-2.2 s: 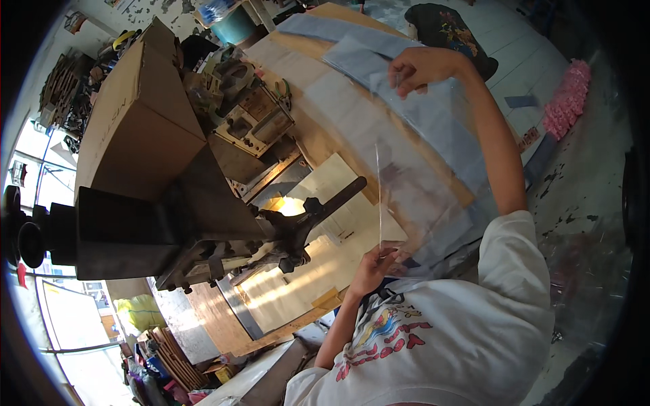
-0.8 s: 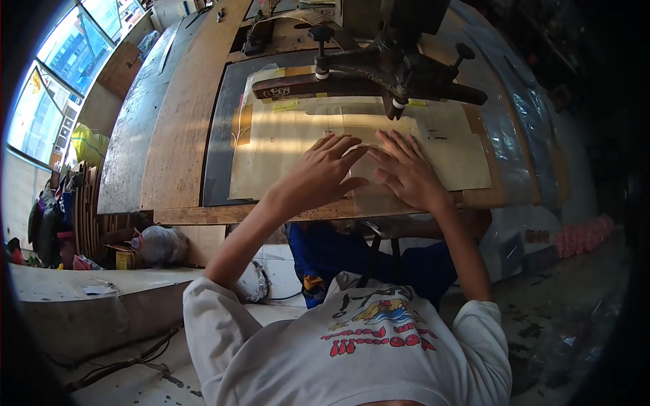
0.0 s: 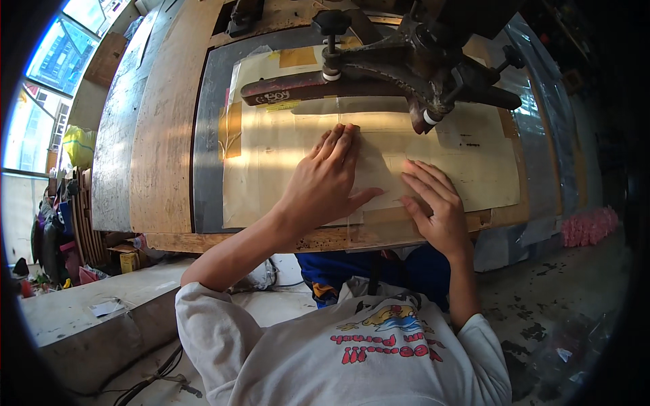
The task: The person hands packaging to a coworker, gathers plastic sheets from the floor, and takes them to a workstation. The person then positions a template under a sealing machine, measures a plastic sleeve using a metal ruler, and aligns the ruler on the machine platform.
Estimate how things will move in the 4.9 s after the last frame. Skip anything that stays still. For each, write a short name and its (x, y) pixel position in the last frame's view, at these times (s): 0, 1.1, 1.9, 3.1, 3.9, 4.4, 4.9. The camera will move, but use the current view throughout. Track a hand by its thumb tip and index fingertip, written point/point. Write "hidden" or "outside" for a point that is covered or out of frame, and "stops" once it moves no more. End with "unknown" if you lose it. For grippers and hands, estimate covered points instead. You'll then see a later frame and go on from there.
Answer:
clear plastic sleeve: (384, 173) (393, 167) (386, 170) (392, 175) (385, 167) (393, 183) (394, 185)
left hand: (373, 186)/(355, 136) (364, 178)/(349, 131) (351, 163)/(337, 129) (355, 167)/(348, 132) (365, 187)/(353, 153) (357, 215)/(354, 196) (361, 199)/(351, 177)
right hand: (403, 199)/(405, 174) (401, 186)/(404, 156) (419, 191)/(422, 163) (408, 203)/(410, 177) (422, 125)/(420, 103) (448, 190)/(447, 170) (432, 199)/(435, 178)

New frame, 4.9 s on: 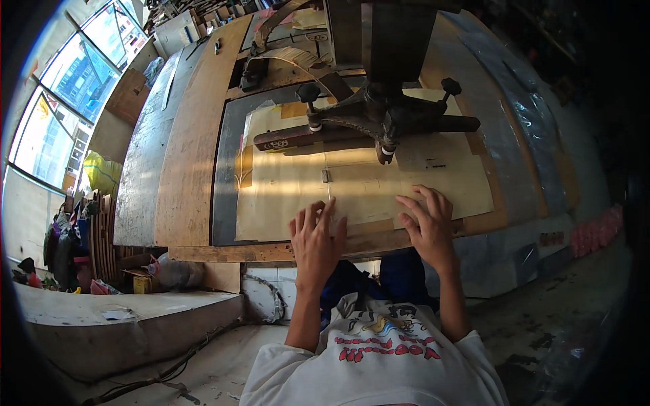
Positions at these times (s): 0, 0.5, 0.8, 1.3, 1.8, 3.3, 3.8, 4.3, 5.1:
clear plastic sleeve: (368, 203) (359, 211) (355, 208) (368, 212) (383, 216) (514, 175) (513, 156) stops
left hand: (342, 216)/(333, 199) (347, 240)/(344, 235) (350, 264)/(337, 266) (355, 267)/(353, 263) (374, 290)/(383, 273) (478, 256)/(489, 231) (345, 250)/(333, 214) (373, 236)/(364, 207) (383, 227)/(368, 200)
right hand: (402, 214)/(404, 195) (390, 238)/(387, 224) (393, 217)/(392, 207) (392, 218)/(391, 201) (399, 274)/(418, 253) (545, 169)/(543, 168) (499, 183)/(502, 172) (478, 178)/(481, 168) (478, 182)/(485, 164)

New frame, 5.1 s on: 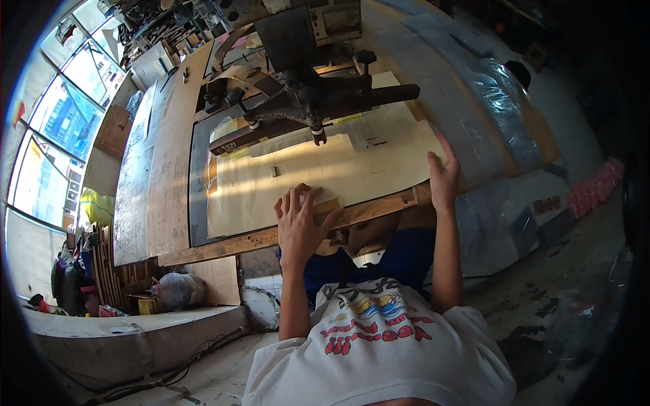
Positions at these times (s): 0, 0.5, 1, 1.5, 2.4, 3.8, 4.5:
left hand: (336, 209)/(318, 186) (339, 206)/(321, 181) (337, 203)/(322, 181) (335, 200)/(321, 184) (326, 197)/(317, 187) unknown
right hand: (430, 150)/(436, 132) (435, 150)/(438, 131) (439, 145)/(449, 126) (434, 144)/(447, 125) (438, 140)/(445, 125) (416, 121)/(412, 114) (400, 171)/(392, 158)

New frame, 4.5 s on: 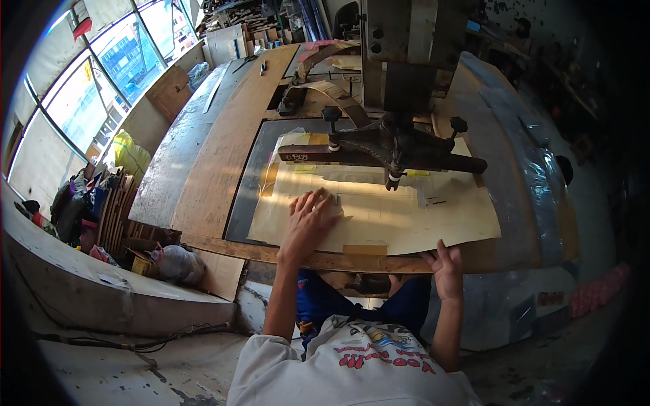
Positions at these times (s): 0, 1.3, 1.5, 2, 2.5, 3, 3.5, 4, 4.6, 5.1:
left hand: (335, 214)/(329, 190) (277, 195)/(260, 201) (276, 194)/(259, 200) (273, 200)/(261, 199) (260, 207)/(256, 204) (248, 206)/(248, 207) (273, 212)/(267, 216) (276, 217)/(267, 219) (274, 214)/(268, 217) (273, 210)/(268, 214)
right hand: (448, 238)/(443, 223) (409, 244)/(406, 247) (409, 243)/(407, 244) (413, 247)/(411, 246) (411, 254)/(416, 251) (401, 250)/(403, 248) (413, 247)/(417, 251) (417, 246)/(418, 251) stops

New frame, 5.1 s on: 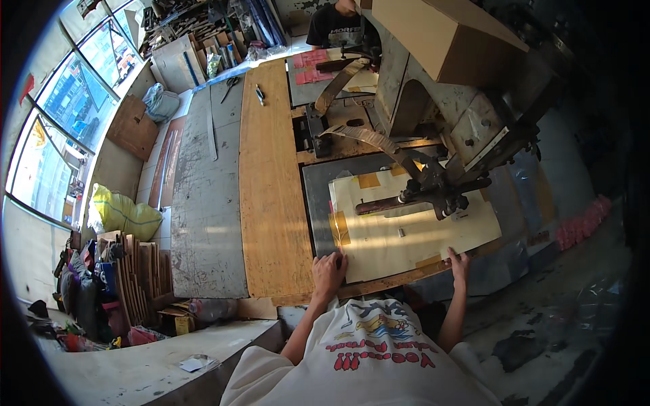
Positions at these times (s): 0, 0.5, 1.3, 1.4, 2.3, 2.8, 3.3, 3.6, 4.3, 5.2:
left hand: (345, 253)/(340, 257) (344, 254)/(338, 260) (342, 247)/(335, 253) (342, 248)/(335, 254) (334, 246)/(331, 253) (333, 247)/(329, 253) (333, 246)/(329, 254) (331, 245)/(327, 253) (339, 262)/(346, 262) (347, 248)/(354, 246)
right hand: (450, 245)/(449, 247) (444, 256)/(444, 262) (441, 252)/(444, 256) (440, 253)/(442, 257) (443, 253)/(442, 258) (443, 254)/(440, 259) (447, 253)/(442, 256) (448, 251)/(444, 249) (389, 263)/(385, 259) (381, 265)/(376, 263)

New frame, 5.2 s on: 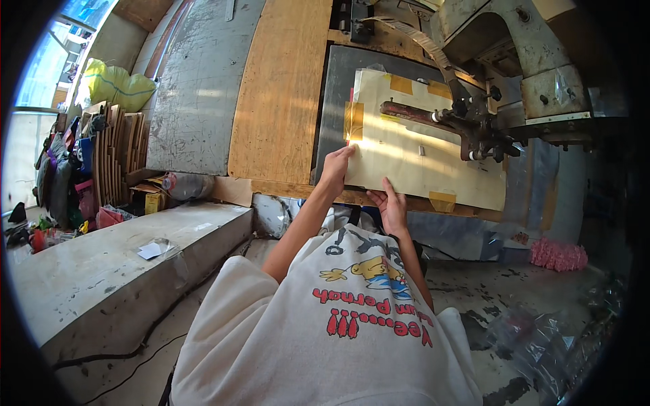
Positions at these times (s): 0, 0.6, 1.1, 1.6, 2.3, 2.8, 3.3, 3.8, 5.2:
left hand: (355, 143)/(362, 145) (354, 138)/(357, 138) (355, 138)/(359, 137) (350, 129)/(345, 132) (357, 119)/(355, 125) (356, 118)/(354, 122) (358, 117)/(356, 122) (359, 113)/(357, 113) (359, 92)/(350, 85)
right hand: (386, 177)/(380, 172) (384, 179)/(378, 175) (386, 178)/(379, 174) (389, 175)/(383, 173) (385, 180)/(379, 177) (384, 181)/(379, 178) (384, 182)/(380, 179) (386, 182)/(380, 178) (429, 205)/(417, 216)

